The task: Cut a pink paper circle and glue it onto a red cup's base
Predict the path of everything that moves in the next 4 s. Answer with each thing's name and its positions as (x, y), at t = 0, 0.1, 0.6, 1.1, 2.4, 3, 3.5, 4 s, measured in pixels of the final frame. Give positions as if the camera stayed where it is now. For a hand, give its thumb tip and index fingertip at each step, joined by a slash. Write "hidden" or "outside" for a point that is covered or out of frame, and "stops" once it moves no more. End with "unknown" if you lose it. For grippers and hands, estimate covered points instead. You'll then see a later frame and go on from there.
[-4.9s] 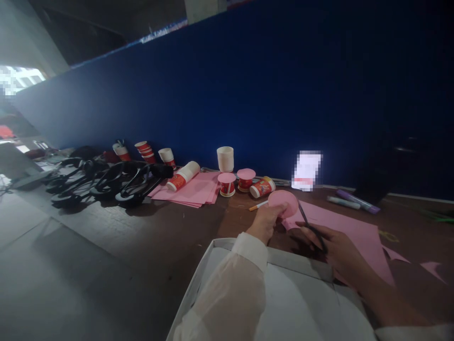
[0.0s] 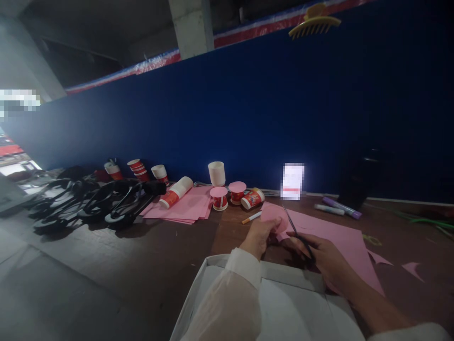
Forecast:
pink paper circle: (275, 219) (275, 219) (273, 218) (273, 218) (272, 219) (266, 210) stops
left hand: (282, 216)/(276, 221) (283, 216)/(278, 219) (281, 216)/(276, 218) (279, 215)/(276, 218) (280, 214)/(274, 219) (268, 215)/(266, 214) (265, 213)/(267, 213) (264, 212)/(262, 212)

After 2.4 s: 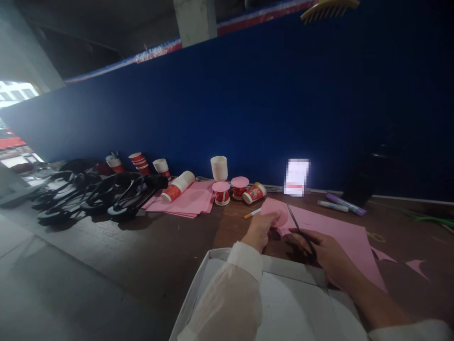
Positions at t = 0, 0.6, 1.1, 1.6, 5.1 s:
pink paper circle: (275, 214) (269, 205) (268, 206) (266, 205) (300, 203)
black-handled scissors: (299, 231) (306, 229) (304, 230) (303, 230) (310, 231)
left hand: (283, 210)/(277, 214) (271, 210)/(269, 209) (268, 208)/(270, 208) (267, 207)/(265, 207) (295, 202)/(290, 210)
right hand: (290, 234)/(287, 230) (297, 229)/(294, 228) (295, 230)/(293, 229) (293, 231)/(290, 229) (303, 233)/(298, 233)

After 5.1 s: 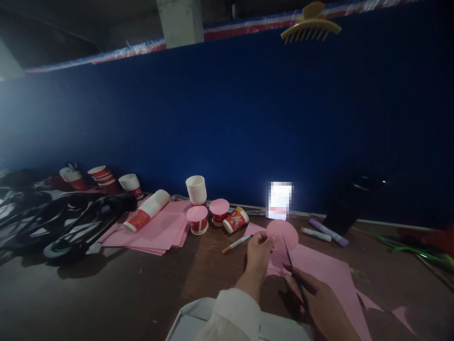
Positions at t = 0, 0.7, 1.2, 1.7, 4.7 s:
black-handled scissors: (293, 271) (293, 271) (293, 272) (293, 272) (319, 273)
left hand: (277, 234)/(272, 242) (278, 233)/(272, 242) (278, 234)/(272, 242) (279, 234)/(272, 243) (271, 241)/(271, 246)
right hand: (285, 275)/(281, 270) (286, 273)/(281, 270) (287, 272)/(282, 269) (286, 273)/(280, 269) (324, 274)/(326, 259)

